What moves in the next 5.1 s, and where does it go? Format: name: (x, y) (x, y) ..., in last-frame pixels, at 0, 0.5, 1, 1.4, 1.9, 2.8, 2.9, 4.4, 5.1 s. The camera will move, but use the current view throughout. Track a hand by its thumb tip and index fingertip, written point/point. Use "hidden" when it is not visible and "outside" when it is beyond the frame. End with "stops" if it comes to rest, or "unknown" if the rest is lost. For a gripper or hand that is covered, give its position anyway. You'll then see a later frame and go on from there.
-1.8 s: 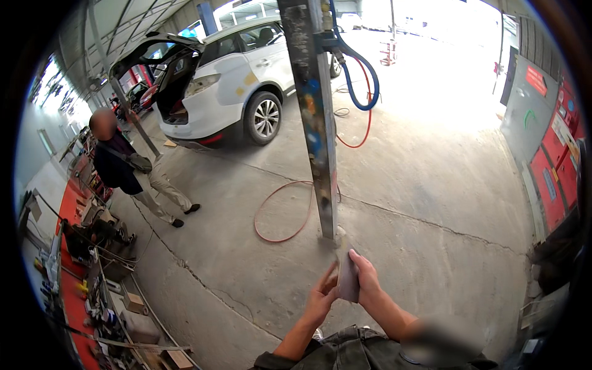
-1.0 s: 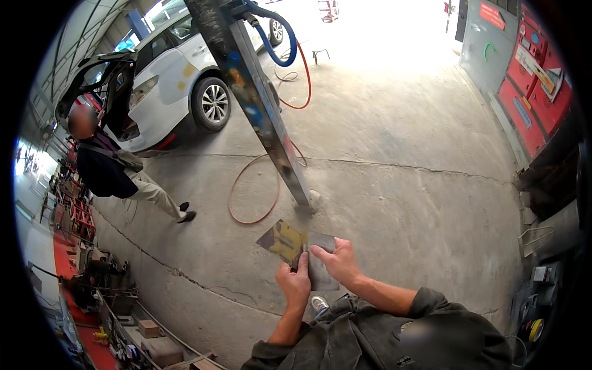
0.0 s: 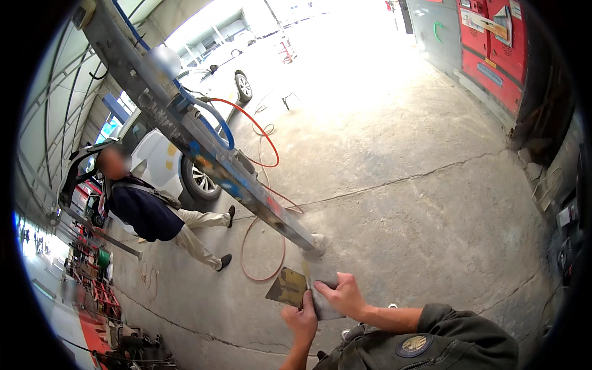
metal putty scraper blade: (288, 288) (296, 285) (286, 284) (293, 296) (292, 289) (309, 310) (308, 309) (302, 287) (314, 304)
metal putty scraper blade: (325, 289) (325, 294) (326, 287) (324, 301) (326, 288) (321, 299) (318, 295) (334, 277) (330, 308)
left hand: (308, 293)/(307, 291) (313, 299)/(311, 302) (301, 293)/(304, 293) (310, 305)/(309, 304) (306, 298)/(307, 297) (316, 307)/(314, 306) (313, 301)/(311, 300) (310, 289)/(312, 287) (320, 312)/(320, 304)
right hand: (317, 282)/(320, 282) (318, 287)/(319, 283) (318, 279)/(321, 281) (315, 295)/(318, 293) (317, 286)/(318, 285) (316, 296)/(317, 293) (312, 289)/(314, 286) (323, 270)/(324, 267) (322, 303)/(324, 300)

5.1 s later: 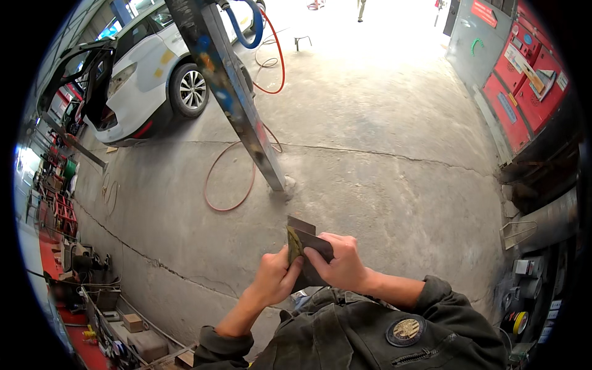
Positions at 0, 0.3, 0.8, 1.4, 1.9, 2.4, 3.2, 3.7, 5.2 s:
metal putty scraper blade: (296, 248) (297, 259) (293, 257) (303, 268) (305, 219) (329, 211) (379, 166) (384, 89) (382, 31)
metal putty scraper blade: (316, 257) (315, 246) (312, 243) (312, 240) (332, 205) (357, 231) (401, 172) (400, 109) (387, 33)
left hand: (302, 259)/(302, 250) (302, 258)/(303, 249) (300, 249)/(298, 242) (306, 256)/(306, 245) (317, 235)/(316, 229) (340, 231)/(337, 224) (380, 178)/(379, 177) (391, 101)/(388, 98) (383, 34)/(383, 36)
right hand: (308, 249)/(311, 245) (308, 244)/(309, 239) (310, 238)/(312, 236) (310, 239)/(313, 235) (332, 202)/(331, 198) (350, 221)/(351, 222) (395, 165)/(394, 165) (397, 102)/(397, 104) (385, 30)/(386, 32)

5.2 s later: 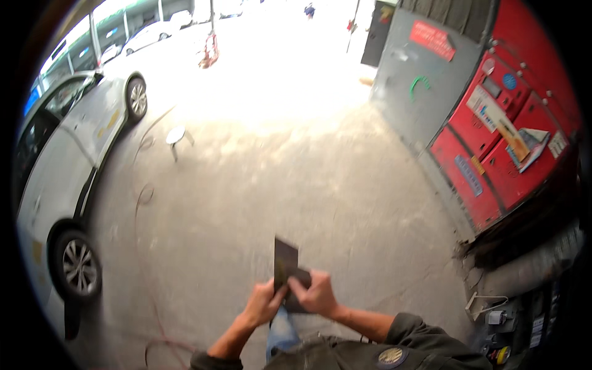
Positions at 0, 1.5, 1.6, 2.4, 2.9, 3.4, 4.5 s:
metal putty scraper blade: (285, 259) (199, 104) (194, 99) (193, 70) (189, 61) (192, 55) (188, 50)
metal putty scraper blade: (300, 289) (206, 99) (209, 95) (202, 69) (195, 62) (197, 55) (199, 44)
left hand: (287, 286)/(288, 283) (196, 104)/(202, 106) (193, 97)/(197, 99) (193, 70)/(193, 70) (183, 61)/(182, 62) (182, 56)/(185, 60) (187, 49)/(187, 51)
right hand: (293, 280)/(296, 278) (205, 94)/(203, 99) (207, 90)/(206, 95) (201, 66)/(202, 68) (193, 61)/(194, 63) (196, 54)/(196, 55) (198, 43)/(198, 44)

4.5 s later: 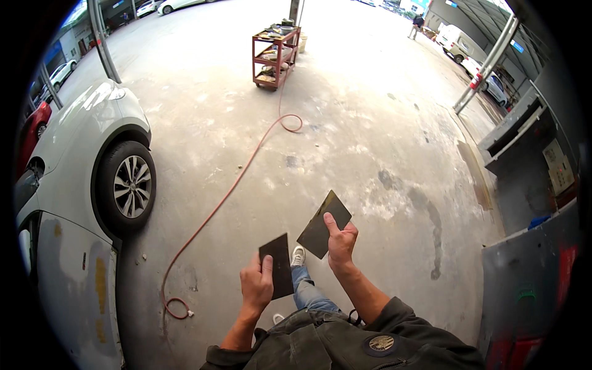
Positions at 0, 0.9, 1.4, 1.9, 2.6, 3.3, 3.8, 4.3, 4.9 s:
metal putty scraper blade: (278, 265) (236, 137) (202, 96) (222, 87) (230, 98) (230, 93) (235, 89) (233, 87) (230, 84)
metal putty scraper blade: (324, 225) (265, 149) (233, 105) (243, 103) (251, 89) (238, 102) (241, 98) (239, 87) (253, 91)
left hand: (270, 258)/(269, 263) (224, 129)/(228, 134) (194, 89)/(199, 93) (215, 81)/(215, 87) (218, 91)/(223, 97) (233, 97)/(234, 104) (235, 96)/(236, 102) (236, 91)/(227, 88) (233, 81)/(230, 89)
right hand: (322, 217)/(321, 220) (263, 145)/(264, 149) (222, 109)/(217, 112) (231, 99)/(228, 103) (251, 89)/(253, 91) (247, 96)/(248, 100) (239, 94)/(250, 87) (242, 82)/(237, 85) (255, 82)/(255, 86)

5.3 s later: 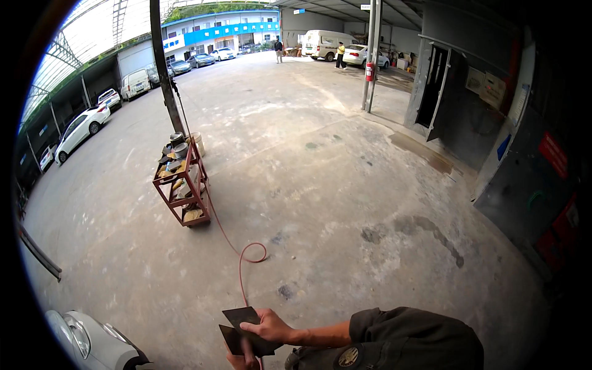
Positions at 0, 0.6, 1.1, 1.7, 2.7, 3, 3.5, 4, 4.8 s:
metal putty scraper blade: (234, 340) (222, 339) (237, 354) (226, 352) (227, 355) (262, 365) (224, 346) (258, 367) (238, 342)
metal putty scraper blade: (251, 329) (244, 329) (243, 345) (242, 342) (238, 348) (239, 344) (245, 340) (239, 340) (244, 330)
left hand: (244, 337)/(238, 333) (227, 334)/(219, 329) (236, 349)/(241, 350) (228, 351)/(223, 345) (228, 353)/(219, 347) (233, 350)/(227, 344) (225, 341)/(223, 339) (237, 347)/(235, 343) (246, 345)/(228, 332)
right hand: (242, 326)/(239, 319) (235, 324)/(234, 321) (240, 345)/(237, 340) (233, 341)/(230, 336) (229, 345)/(227, 341) (232, 341)/(231, 337) (233, 335)/(230, 331) (236, 341)/(236, 336) (233, 321)/(231, 330)

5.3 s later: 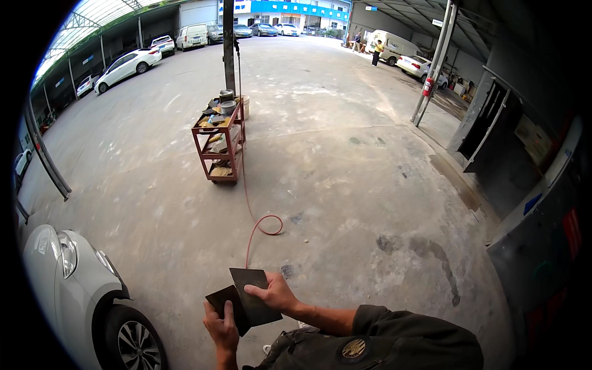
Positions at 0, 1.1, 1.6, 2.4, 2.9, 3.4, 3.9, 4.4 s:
metal putty scraper blade: (228, 309) (236, 333) (244, 347) (239, 328) (249, 348) (224, 342) (223, 324) (231, 331)
metal putty scraper blade: (254, 296) (241, 310) (226, 310) (237, 299) (241, 320) (221, 320) (219, 293) (218, 302)
left hand: (226, 300)/(222, 298) (223, 310)/(224, 306) (228, 320)/(228, 314) (227, 314)/(228, 309) (233, 329)/(235, 330) (214, 328)/(213, 323) (228, 330)/(222, 310) (229, 329)/(229, 313)
right hand: (246, 289)/(244, 284) (233, 303)/(232, 298) (228, 309)/(226, 304) (227, 296)/(224, 293) (236, 321)/(233, 315) (211, 317)/(208, 312) (207, 289)/(206, 282) (213, 300)/(210, 290)

